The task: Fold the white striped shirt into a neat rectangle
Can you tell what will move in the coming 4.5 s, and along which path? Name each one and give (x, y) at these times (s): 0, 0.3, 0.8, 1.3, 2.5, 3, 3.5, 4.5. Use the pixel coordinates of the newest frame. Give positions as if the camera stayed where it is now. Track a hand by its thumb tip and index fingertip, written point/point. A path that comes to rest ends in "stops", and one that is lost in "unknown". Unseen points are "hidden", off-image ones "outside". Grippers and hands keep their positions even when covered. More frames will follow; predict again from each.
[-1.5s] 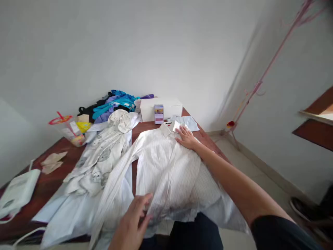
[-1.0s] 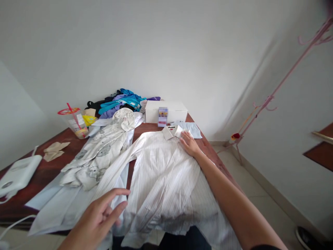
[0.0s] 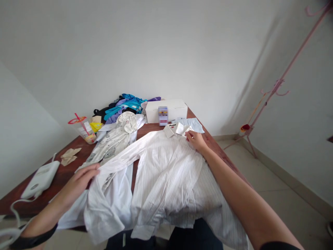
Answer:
left hand: (99, 168)/(99, 169) (126, 149)/(132, 146) (170, 139)/(170, 135) (165, 162)/(166, 165) (169, 167)/(169, 170) (169, 167)/(169, 170) (169, 166)/(169, 169) (165, 161)/(164, 150)
right hand: (186, 133)/(186, 138) (185, 133)/(185, 138) (180, 138)/(177, 146) (180, 145)/(174, 142) (178, 143)/(174, 141) (178, 143)/(174, 142) (177, 143)/(173, 141) (179, 148)/(171, 141)

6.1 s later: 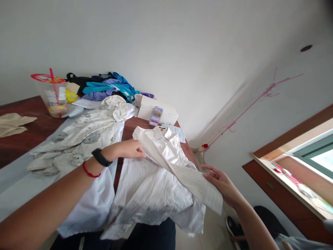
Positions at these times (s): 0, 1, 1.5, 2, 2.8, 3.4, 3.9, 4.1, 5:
left hand: (144, 157)/(140, 161) (138, 155)/(150, 145) (127, 151)/(141, 144) (134, 144)/(141, 139) (144, 148)/(143, 139) (144, 149)/(141, 138) unknown
right hand: (203, 173)/(200, 167) (217, 173)/(211, 176) (201, 206)/(201, 218) (201, 189)/(206, 201) (183, 181)/(189, 189) (197, 195)/(198, 201) (197, 184)/(202, 179) (193, 173)/(194, 163) (196, 171)/(193, 166)

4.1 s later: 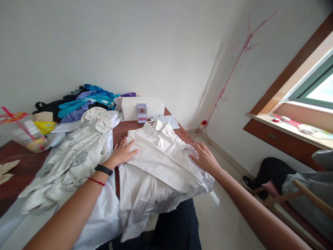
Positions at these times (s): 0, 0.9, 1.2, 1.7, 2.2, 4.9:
left hand: (138, 149)/(133, 140) (136, 144)/(134, 137) (135, 140)/(130, 129) (129, 135)/(129, 129) (140, 150)/(142, 141) (131, 134)/(131, 130)
right hand: (191, 154)/(190, 145) (194, 151)/(190, 148) (184, 138)/(181, 136) (172, 164)/(179, 166) (182, 170)/(189, 170) (171, 136)/(172, 134)

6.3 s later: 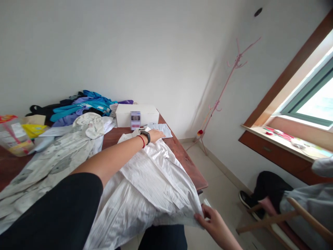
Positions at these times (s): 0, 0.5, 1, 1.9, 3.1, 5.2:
white striped shirt: (146, 179) (141, 182) (132, 182) (133, 191) (135, 194) (147, 186)
left hand: (157, 140)/(164, 138) (154, 132)/(156, 135) (143, 134)/(146, 135) (153, 161)/(153, 149) (163, 184)/(163, 167) unknown

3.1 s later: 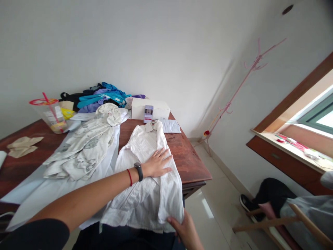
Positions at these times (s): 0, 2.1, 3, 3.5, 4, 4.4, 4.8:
white striped shirt: (147, 175) (156, 171) (160, 171) (158, 168) (159, 166) stops
right hand: (168, 215)/(170, 211) (136, 126)/(139, 125) (153, 131)/(155, 127) (160, 184)/(162, 184) (156, 207)/(159, 208) (163, 210)/(163, 216) (163, 212)/(162, 221)

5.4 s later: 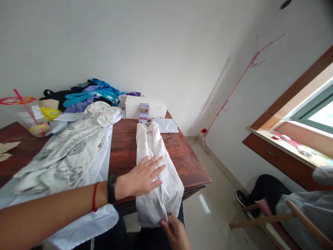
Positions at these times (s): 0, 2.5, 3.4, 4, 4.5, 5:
white striped shirt: (157, 174) (153, 178) (152, 161) (152, 162) (152, 163) (153, 171)
left hand: (159, 181)/(165, 166) (140, 178)/(159, 179) (142, 144)/(137, 137) (127, 175)/(146, 162) (131, 156)/(143, 148) (132, 177)/(148, 165)
right hand: (162, 221)/(166, 233) (194, 176)/(188, 178) (163, 144)/(163, 148) (167, 155)/(165, 147) (163, 147)/(161, 140) (171, 166)/(166, 156)

